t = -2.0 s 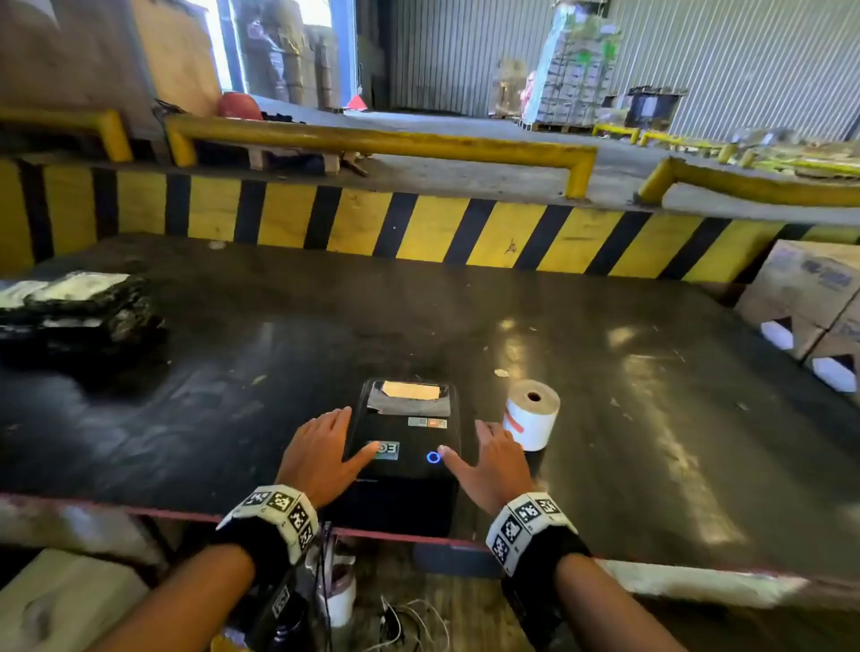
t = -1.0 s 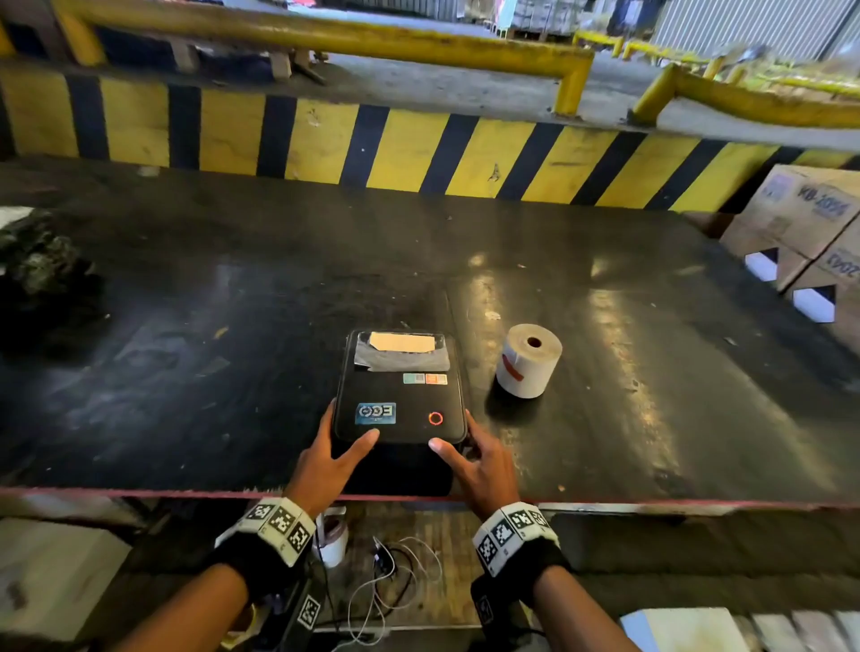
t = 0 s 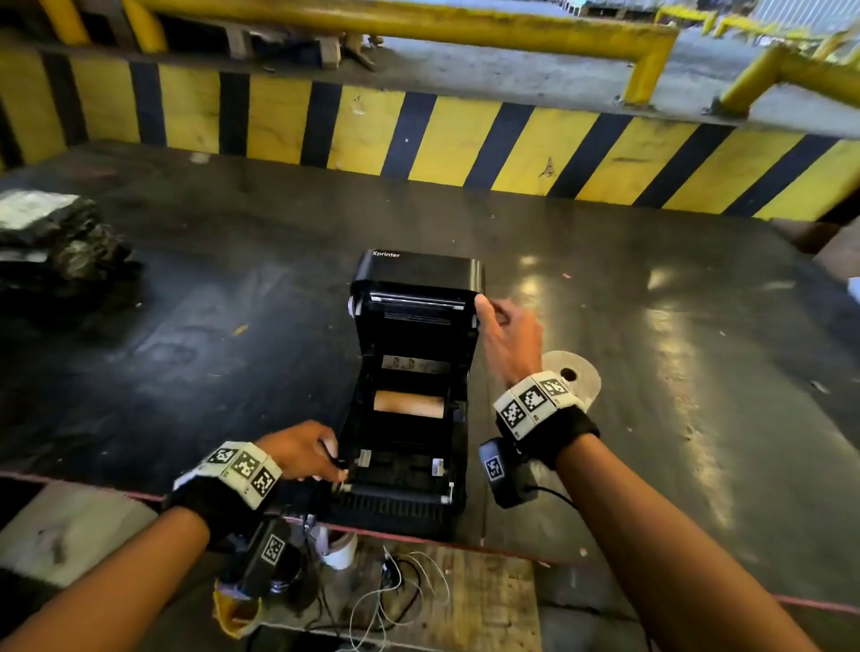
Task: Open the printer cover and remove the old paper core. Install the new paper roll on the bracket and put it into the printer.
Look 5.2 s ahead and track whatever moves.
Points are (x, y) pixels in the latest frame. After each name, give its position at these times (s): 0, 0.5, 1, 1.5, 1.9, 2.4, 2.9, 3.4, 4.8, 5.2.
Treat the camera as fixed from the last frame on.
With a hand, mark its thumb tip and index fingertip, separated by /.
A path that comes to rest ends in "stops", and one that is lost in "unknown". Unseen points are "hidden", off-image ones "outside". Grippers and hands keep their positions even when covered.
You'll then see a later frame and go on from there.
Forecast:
white paper roll: (571, 380) (571, 380) (571, 380) (571, 380) (571, 380) (571, 380) (571, 380) (571, 380) (629, 360) (630, 349)
brown cardboard core: (408, 403) (408, 403) (408, 402) (446, 357) (609, 419) (656, 487) (614, 482) (578, 472) (604, 484) (604, 484)
black spindle with end plate: hidden hidden (432, 397) (468, 352) (647, 422) (702, 488) (655, 478) (604, 503) hidden (637, 508)
black detachable guide plate: hidden hidden (372, 390) (405, 349) (536, 377) (560, 460) hidden hidden hidden hidden
red tape strip: (538, 404) (538, 404) (538, 404) (538, 404) (538, 404) (538, 404) (538, 404) (538, 404) (646, 344) (681, 343)
left hand: (344, 479)/(334, 460) (388, 394)/(377, 372) (378, 399)/(381, 376) (415, 342)/(416, 323) (540, 391)/(542, 382) (554, 466)/(554, 439) (585, 496)/(578, 477) (539, 485)/(535, 466) (620, 329)/(615, 354) (634, 326)/(607, 336)
right hand: (479, 295)/(472, 315) (466, 367)/(477, 362) (443, 413)/(443, 398) (482, 358)/(489, 354) (647, 423)/(655, 423) (681, 477)/(689, 477) (626, 465)/(638, 467) (606, 488)/(610, 485) (669, 361)/(646, 363) (653, 355)/(655, 309)

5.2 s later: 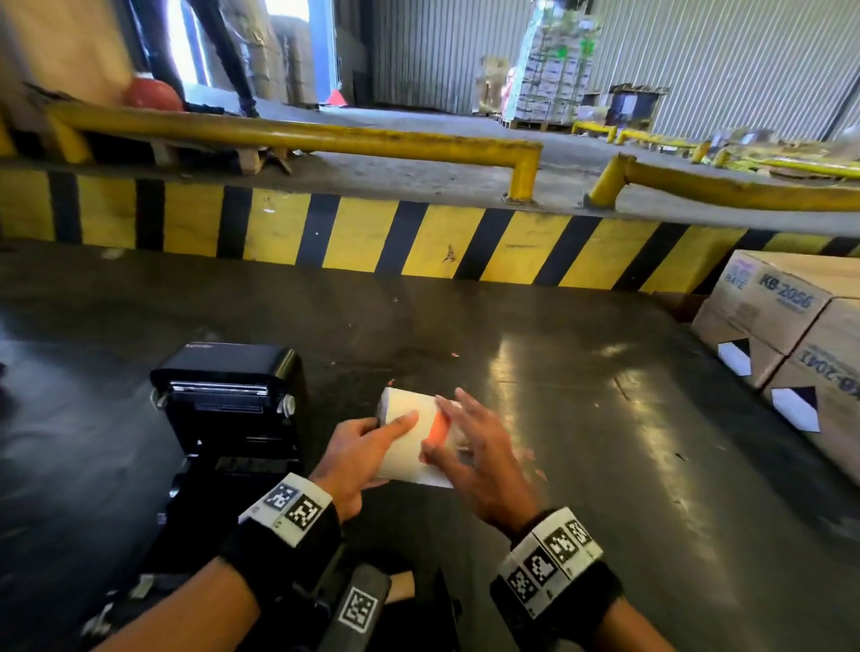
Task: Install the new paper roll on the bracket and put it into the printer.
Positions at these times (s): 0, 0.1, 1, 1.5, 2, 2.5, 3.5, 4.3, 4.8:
white paper roll: (418, 437) (413, 431) (419, 494) (398, 531) (349, 528) (364, 479) (403, 470) (442, 492) (474, 508)
black spindle with end plate: (427, 618) (427, 618) (427, 618) (427, 618) (423, 623) (478, 491) (462, 482) (442, 489) (474, 500)
red tape strip: (437, 432) (431, 427) (490, 581) (508, 650) (509, 646) stops
left hand: (412, 414)/(405, 424) (409, 411)/(399, 418) (414, 465)/(400, 481) (390, 503)/(379, 518) (334, 505)/(321, 514) (333, 465)/(333, 466) (378, 445)/(372, 448) (381, 453)/(397, 482) (368, 567)/(378, 537)
right hand: (420, 445)/(439, 395) (416, 441)/(424, 399) (503, 570)/(501, 574) (480, 606)/(490, 591) (440, 579)/(460, 582) (511, 479)/(512, 494) (462, 470)/(454, 430) (469, 455)/(452, 464) (502, 469)/(481, 486)

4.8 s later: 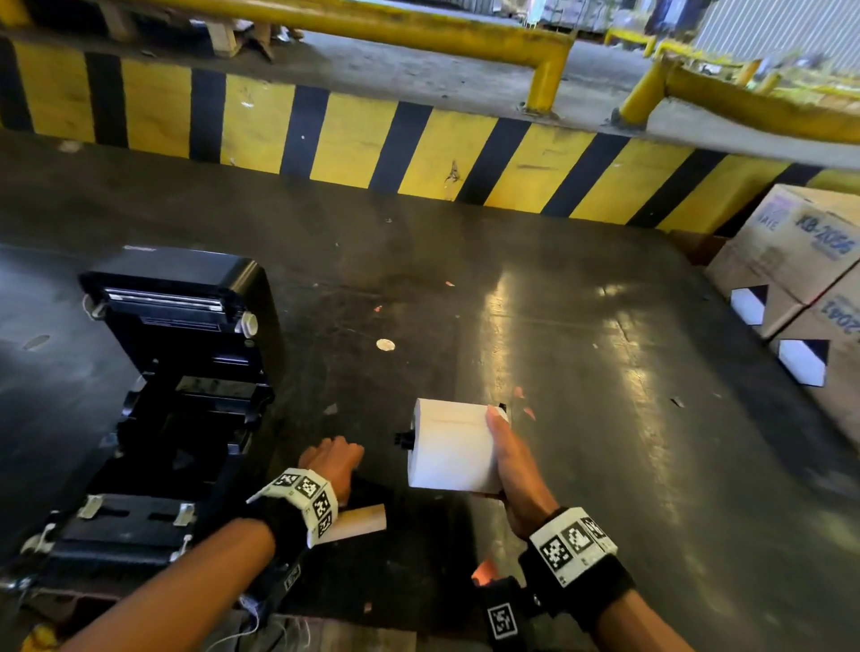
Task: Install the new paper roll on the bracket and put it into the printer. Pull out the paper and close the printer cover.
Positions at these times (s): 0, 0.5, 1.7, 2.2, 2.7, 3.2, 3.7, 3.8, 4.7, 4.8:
white paper roll: (454, 446) (440, 437) (129, 399) (144, 412) (169, 422) (165, 425) (171, 431) (169, 431) (170, 423) (167, 422)
black detachable guide plate: (360, 489) (369, 416) hidden hidden hidden hidden hidden hidden hidden hidden
left hand: (340, 496)/(353, 466) (363, 447)/(363, 433) (97, 375)/(117, 382) (110, 405)/(131, 395) (141, 392)/(128, 431) (131, 423)/(134, 422) (132, 437)/(139, 430) (130, 437)/(137, 429) (125, 430)/(136, 413) (126, 428)/(137, 412)
right hand: (488, 408)/(464, 424) (472, 406)/(452, 419) (118, 362)/(206, 350) (116, 399)/(218, 364) (173, 431)/(241, 384) (162, 446)/(234, 388) (168, 456)/(231, 397) (165, 457)/(232, 398) (168, 444)/(227, 394) (171, 442)/(217, 391)

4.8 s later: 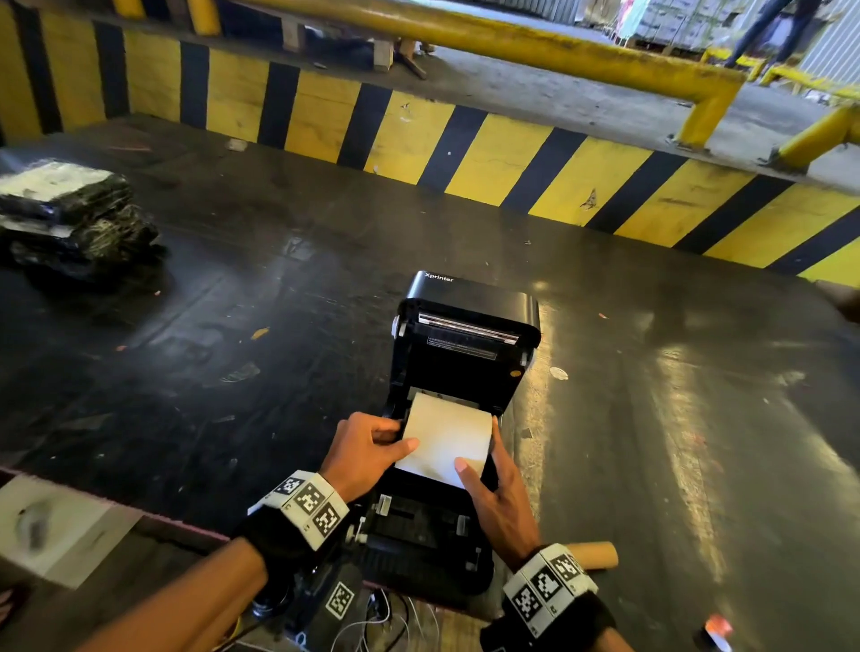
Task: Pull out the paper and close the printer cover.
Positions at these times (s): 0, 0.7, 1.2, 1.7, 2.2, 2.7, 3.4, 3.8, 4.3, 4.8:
left hand: (415, 440)/(411, 423) (415, 442)/(412, 427) (408, 456)/(404, 427) (408, 457)/(408, 431) (413, 452)/(401, 426) (429, 427)/(407, 430) (418, 469)/(403, 456) (413, 466)/(400, 463) (404, 481)/(389, 477) (399, 489)/(393, 464)
right hand: (456, 458)/(486, 415) (457, 461)/(484, 416) (456, 467)/(487, 418) (457, 462)/(486, 419) (458, 454)/(482, 421) (462, 464)/(489, 427) (466, 463)/(478, 483) (463, 478)/(472, 484) (464, 500)/(483, 483) (467, 504)/(486, 483)

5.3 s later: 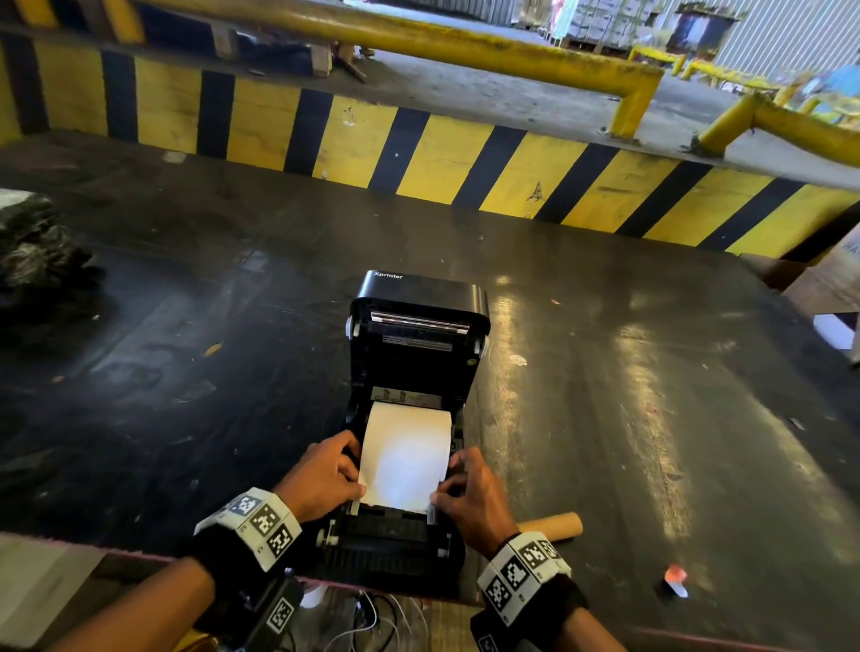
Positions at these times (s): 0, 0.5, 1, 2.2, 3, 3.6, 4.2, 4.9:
white paper roll: (407, 445) (402, 449) (401, 448) (404, 448) (405, 449) (403, 449) (394, 457) (412, 489)
left hand: (365, 491)/(362, 461) (359, 488)/(360, 461) (361, 485)/(363, 459) (370, 481)/(365, 454) (362, 484)/(362, 457) (363, 488)/(363, 456) (388, 536)/(393, 518) (364, 573)/(382, 563)
right hand: (432, 496)/(445, 467) (436, 493)/(447, 459) (432, 498)/(447, 460) (429, 494)/(449, 442) (434, 494)/(451, 438) (432, 495)/(456, 435) (398, 560)/(395, 532) (406, 577)/(402, 583)

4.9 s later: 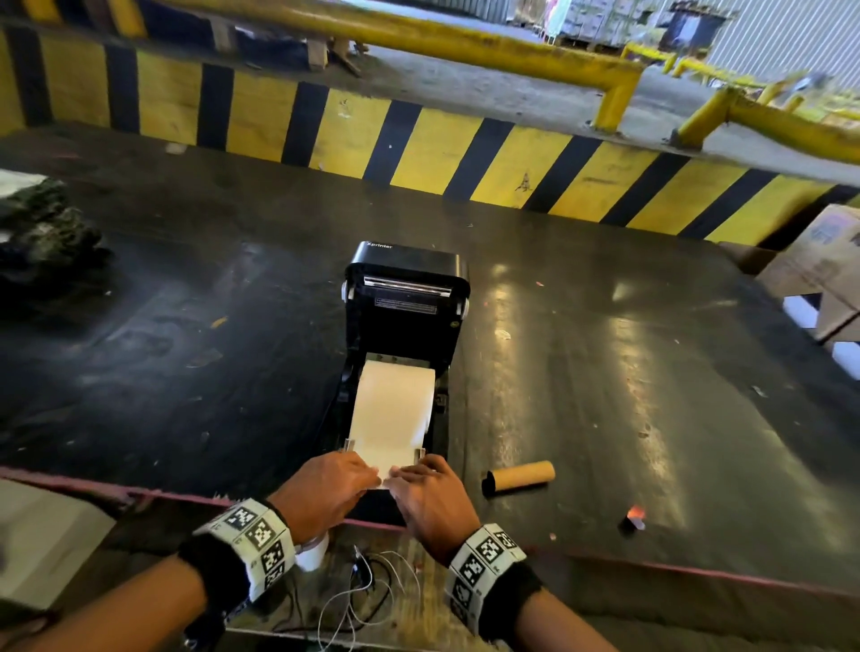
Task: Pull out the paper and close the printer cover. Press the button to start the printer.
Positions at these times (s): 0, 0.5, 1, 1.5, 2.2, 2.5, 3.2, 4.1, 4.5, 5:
black printer cover: (406, 297) (406, 297) (406, 297) (406, 297) (394, 339) (399, 317) (383, 411) stops
white paper roll: (395, 401) (396, 430) (396, 456) (366, 433) (366, 433) (366, 433) hidden hidden hidden hidden
left hand: (358, 501)/(374, 493) (335, 558)/(351, 541) (331, 607)/(337, 599) (333, 498)/(327, 446) (360, 339)/(353, 297) (355, 313)/(350, 299) (315, 518)/(320, 443) (319, 517)/(328, 440) (319, 516)/(327, 439) (319, 523)/(327, 444)
right hand: (395, 501)/(391, 509) (399, 524)/(387, 513) (393, 579)/(384, 574) (394, 487)/(391, 458) (422, 330)/(434, 311) (446, 340)/(444, 334) (412, 508)/(435, 452) (423, 517)/(440, 447) (422, 519)/(442, 452) (416, 519)/(442, 453)

